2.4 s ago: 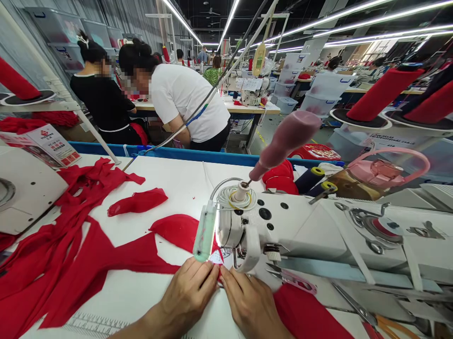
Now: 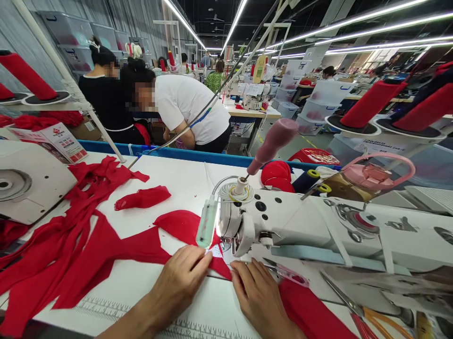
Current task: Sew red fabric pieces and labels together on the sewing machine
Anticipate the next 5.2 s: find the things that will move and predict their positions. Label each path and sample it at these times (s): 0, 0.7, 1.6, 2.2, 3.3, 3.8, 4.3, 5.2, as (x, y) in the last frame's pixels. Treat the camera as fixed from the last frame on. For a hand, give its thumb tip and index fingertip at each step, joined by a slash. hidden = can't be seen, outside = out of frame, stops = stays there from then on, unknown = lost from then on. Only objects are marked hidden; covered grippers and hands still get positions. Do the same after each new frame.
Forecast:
long red fabric band panel: (219, 266) (212, 269) (210, 292) (207, 290) (208, 290) (218, 292) (223, 295) (217, 275)
left hand: (203, 268)/(214, 257) (192, 274)/(201, 274) (195, 299)/(205, 286) (189, 297)/(203, 284) (185, 303)/(204, 283) outside/(229, 296) outside/(228, 301) (205, 268)/(205, 277)
right hand: (239, 271)/(231, 268) (237, 280)/(226, 283) (232, 313)/(221, 292) (238, 302)/(220, 291) (246, 302)/(219, 289) (248, 306)/(223, 291) (339, 323)/(300, 287) (224, 274)/(225, 282)

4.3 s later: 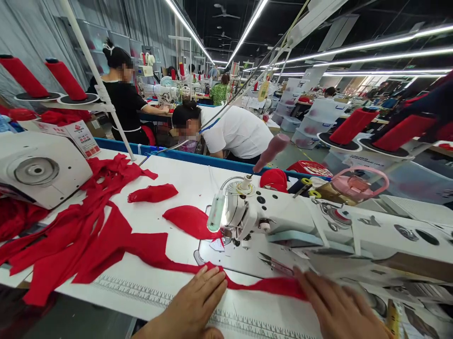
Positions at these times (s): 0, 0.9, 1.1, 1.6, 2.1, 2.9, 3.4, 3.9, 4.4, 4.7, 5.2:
long red fabric band panel: (225, 280) (221, 261) (221, 249) (219, 252) (219, 252) (220, 253) (219, 255) (219, 254) stops
left hand: outside/(230, 283) (210, 255)/(210, 262) (212, 243)/(218, 243) (208, 248)/(211, 254) (208, 242)/(219, 245) (208, 243)/(217, 247) (209, 243)/(217, 246) (208, 242)/(218, 246) (215, 253)/(220, 251) stops
right hand: (323, 303)/(291, 274) (227, 261)/(227, 268) (229, 249)/(228, 256) (230, 255)/(223, 253) (228, 262)/(223, 254) (229, 264)/(223, 260) (231, 270)/(224, 261) (229, 266)/(225, 258) (233, 259)/(225, 253) stops

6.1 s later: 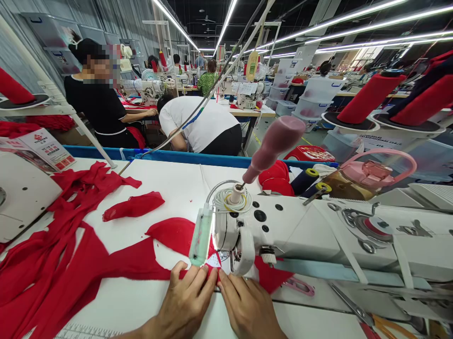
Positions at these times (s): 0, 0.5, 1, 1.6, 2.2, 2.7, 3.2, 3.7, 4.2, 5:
red bra cup piece: (177, 234) (177, 234) (177, 234) (177, 234) (178, 241) (179, 247) (180, 265) (180, 264) (179, 264) (176, 266)
left hand: (208, 283)/(216, 272) (208, 286)/(216, 272) (206, 285)/(217, 270) (205, 294)/(215, 281) unknown
right hand: (231, 284)/(220, 270) (230, 282)/(224, 275) (228, 282)/(219, 278) (227, 284)/(221, 290) (230, 284)/(222, 291) (231, 282)/(221, 287) (231, 285)/(222, 288) (230, 286)/(220, 275) (231, 285)/(222, 283) (229, 286)/(220, 278)

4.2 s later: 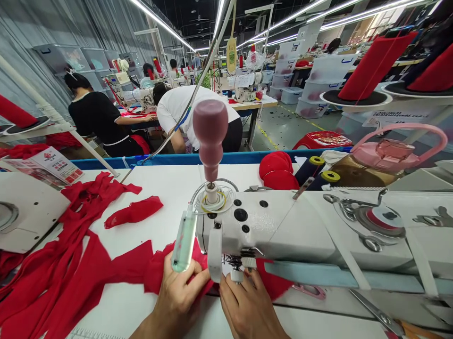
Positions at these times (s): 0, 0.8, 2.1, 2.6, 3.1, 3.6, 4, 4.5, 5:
left hand: (198, 280)/(214, 272) (201, 283)/(214, 278) (210, 287)/(218, 274) (210, 287)/(217, 274) (210, 288)/(216, 274) (206, 289)/(215, 279) (208, 285)/(215, 275) (203, 291)/(216, 276) (206, 290)/(217, 277)
right hand: (229, 289)/(220, 287) (228, 290)/(217, 281) (228, 286)/(224, 299) (232, 282)/(229, 293) (226, 286)/(214, 271) (226, 286)/(212, 273) (226, 286)/(214, 270) (231, 282)/(214, 272) outside

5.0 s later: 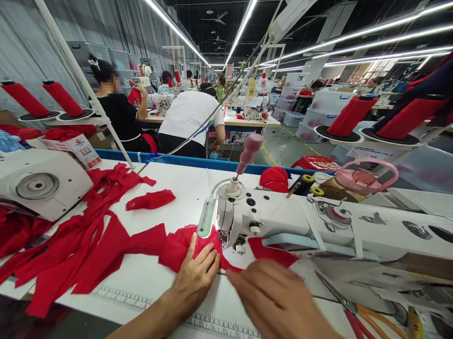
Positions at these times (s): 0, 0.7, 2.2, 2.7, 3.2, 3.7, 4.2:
pink-handled awl: (248, 154) (332, 307) hidden hidden hidden hidden hidden
right hand: (248, 283)/(226, 273) (305, 256)/(270, 232) (248, 269)/(235, 258) (248, 269)/(235, 257) (249, 267)/(235, 255) (249, 267)/(235, 256) (251, 263)/(238, 256)

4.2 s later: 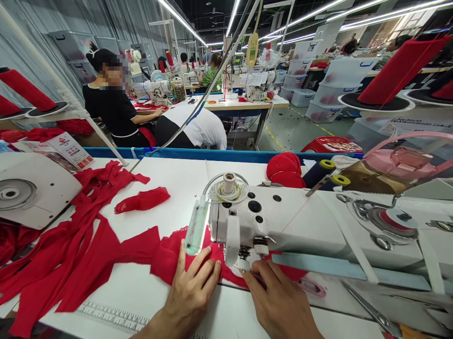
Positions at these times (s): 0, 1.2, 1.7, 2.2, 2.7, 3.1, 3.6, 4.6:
left hand: (208, 275)/(221, 262) (208, 275)/(221, 262) (210, 274)/(222, 262) (206, 273)/(222, 259) (196, 253)/(209, 253) (211, 264)/(218, 266) (212, 265)/(223, 265) (210, 266)/(223, 263)

